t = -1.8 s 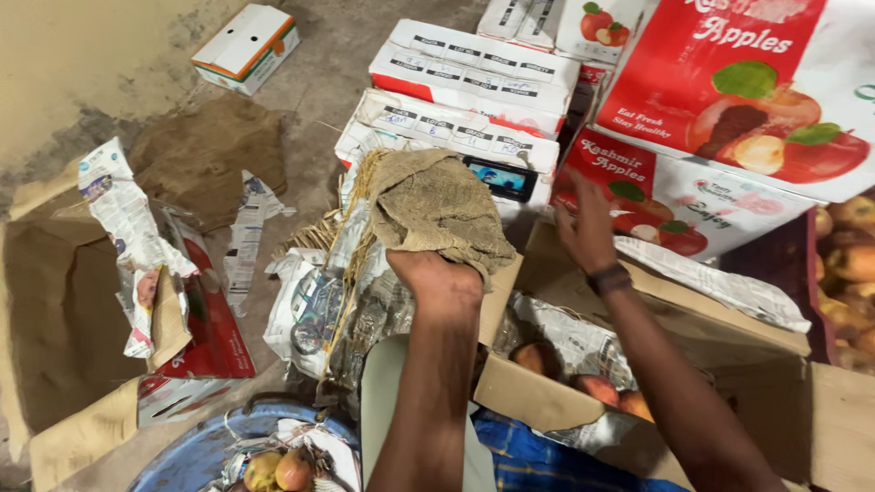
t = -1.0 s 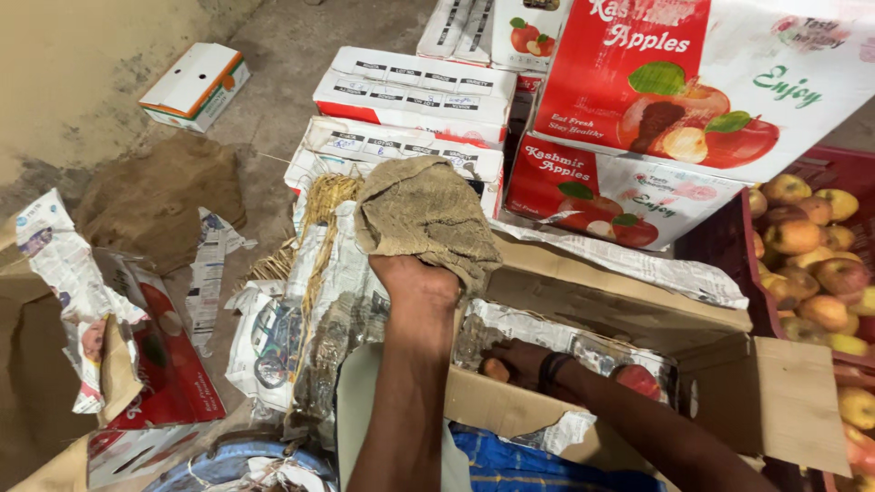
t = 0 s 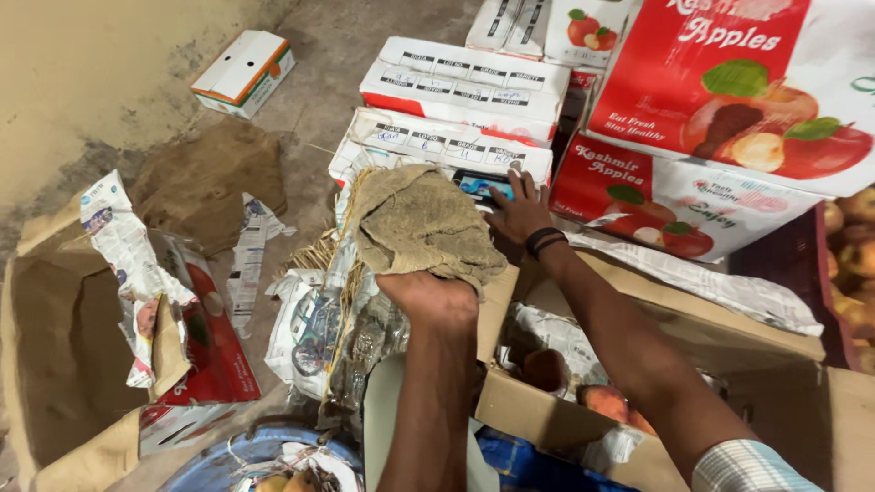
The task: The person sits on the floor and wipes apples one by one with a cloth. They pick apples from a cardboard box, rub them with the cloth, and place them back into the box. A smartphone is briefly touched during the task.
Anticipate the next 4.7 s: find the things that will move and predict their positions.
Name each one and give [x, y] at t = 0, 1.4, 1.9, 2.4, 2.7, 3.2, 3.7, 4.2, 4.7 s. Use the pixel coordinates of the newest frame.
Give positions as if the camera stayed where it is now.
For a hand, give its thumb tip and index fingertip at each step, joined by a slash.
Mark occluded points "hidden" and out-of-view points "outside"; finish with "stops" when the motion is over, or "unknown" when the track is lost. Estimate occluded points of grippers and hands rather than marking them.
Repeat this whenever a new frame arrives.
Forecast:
brown burlap cloth: [424, 225] [425, 227] [426, 226] [490, 225] [485, 240] [509, 241] [540, 241] [630, 246] [677, 311]
red and yellow apple: [670, 398] [670, 398] [670, 398] [670, 398] [670, 398] [665, 396] [660, 395] [855, 303] [749, 366]
brownish orange apple: [544, 369] [525, 370] [542, 333] hidden hidden hidden hidden hidden hidden
left hand: [367, 229]/[401, 188] [368, 228]/[399, 188] [373, 227]/[404, 189] [459, 234]/[495, 199] [439, 235]/[471, 201] [458, 235]/[495, 201] [490, 220]/[532, 194] [546, 226]/[621, 198] [647, 270]/[713, 261]
right hand: [484, 211]/[491, 180] [526, 383]/[506, 348] [541, 332]/[542, 315] [416, 425]/[388, 275] [653, 260]/[642, 237] [614, 402]/[603, 388] [647, 391]/[647, 373] outside/[871, 236] [728, 396]/[774, 308]

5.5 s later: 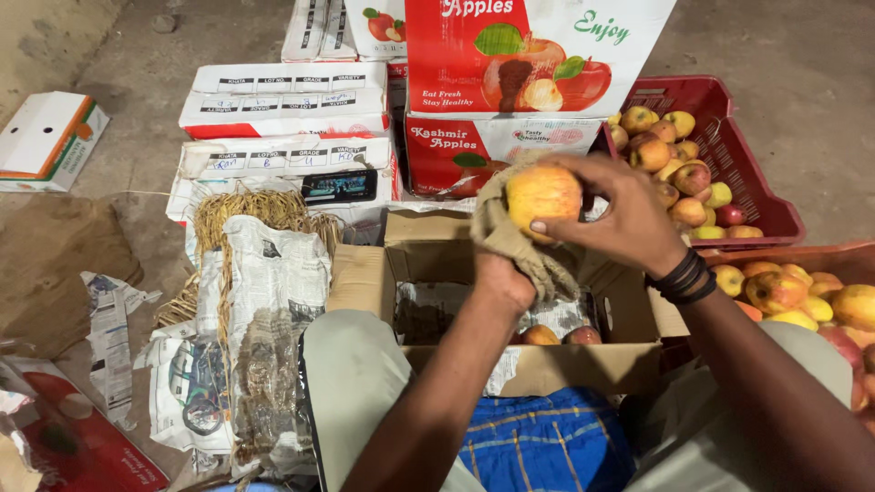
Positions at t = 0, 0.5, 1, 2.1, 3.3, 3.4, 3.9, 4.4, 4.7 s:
brown burlap cloth: [517, 235] [500, 233] [495, 211] [498, 216] [495, 210] [487, 192] [542, 265] [529, 255] [508, 214]
red and yellow apple: [543, 200] [522, 203] [540, 231] [534, 218] [538, 224] [538, 231] [540, 200] [546, 180] [539, 227]
left hand: [495, 191]/[536, 177] [475, 191]/[502, 175] [474, 185]/[512, 175] [484, 194]/[515, 186] [473, 180]/[510, 167] [455, 178]/[495, 160] [497, 185]/[542, 181] [494, 180]/[533, 180] [490, 182]/[532, 179]
right hand: [540, 228]/[547, 162] [522, 241]/[516, 170] [538, 229]/[522, 197] [532, 251]/[537, 171] [533, 238]/[530, 165] [541, 256]/[529, 187] [539, 247]/[534, 177] [554, 233]/[561, 156] [543, 265]/[545, 181]

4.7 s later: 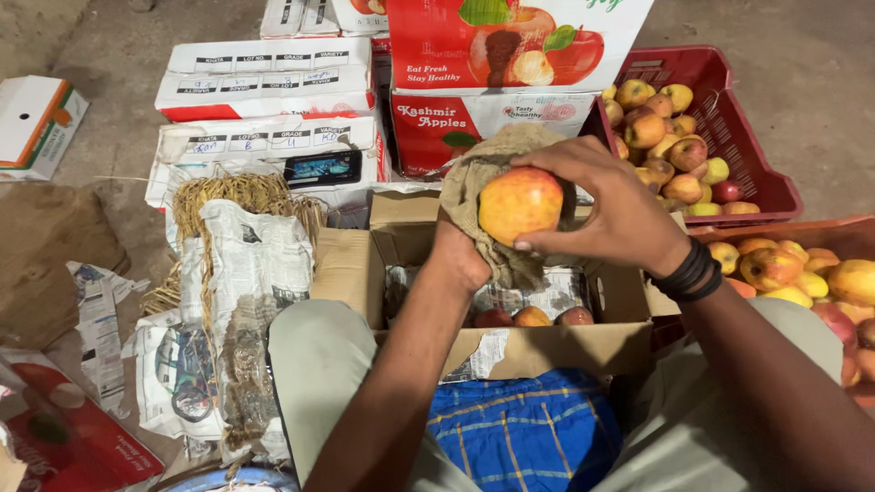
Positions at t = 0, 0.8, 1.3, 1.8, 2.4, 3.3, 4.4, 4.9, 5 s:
brown burlap cloth: [492, 194] [524, 231] [482, 178] [487, 188] [493, 207] [490, 203] [500, 179] [474, 172] [470, 165]
red and yellow apple: [521, 206] [549, 155] [529, 203] [506, 179] [529, 199] [531, 184] [547, 205] [515, 181] [510, 183]
left hand: [474, 162]/[517, 157] [501, 165]/[542, 162] [453, 164]/[491, 147] [455, 163]/[490, 143] [467, 166]/[507, 150] [474, 167]/[527, 160] [473, 182]/[508, 165] [448, 166]/[488, 145] [445, 166]/[483, 146]
right hand: [524, 245]/[526, 157] [542, 213]/[543, 134] [528, 249]/[539, 155] [516, 230]/[519, 130] [522, 245]/[506, 138] [522, 219]/[544, 131] [550, 247]/[537, 156] [531, 230]/[529, 136] [524, 228]/[526, 133]

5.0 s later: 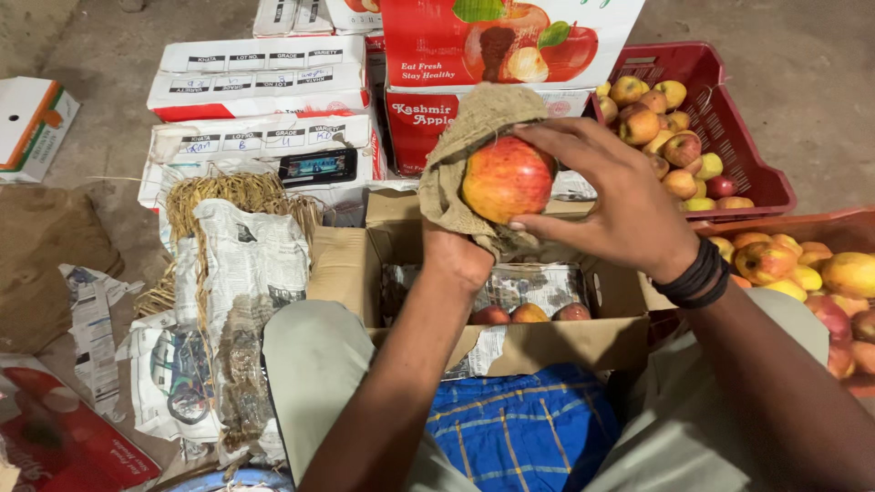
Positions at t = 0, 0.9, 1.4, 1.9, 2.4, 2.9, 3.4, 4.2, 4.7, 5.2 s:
brown burlap cloth: [468, 161] [492, 257] [436, 228] [412, 242] [398, 191] [454, 171] [468, 201] [464, 198] [460, 209] [454, 210]
red and yellow apple: [507, 179] [439, 166] [416, 161] [434, 131] [464, 80] [503, 183] [501, 206] [497, 211] [490, 188] [486, 208]
left hand: [443, 162]/[481, 141] [455, 230]/[479, 219] [409, 219]/[431, 206] [373, 216]/[391, 206] [373, 204]/[391, 190] [428, 197]/[462, 175] [447, 202]/[480, 179] [437, 177]/[479, 158] [430, 175]/[467, 156] [427, 187]/[459, 171]
right hand: [523, 224]/[526, 128] [495, 210]/[505, 213] [454, 161]/[443, 147] [450, 193]/[434, 179] [479, 95]/[452, 91] [494, 233]/[499, 131] [490, 251]/[493, 159] [505, 220]/[488, 164] [501, 201]/[491, 150] [504, 198]/[486, 171]

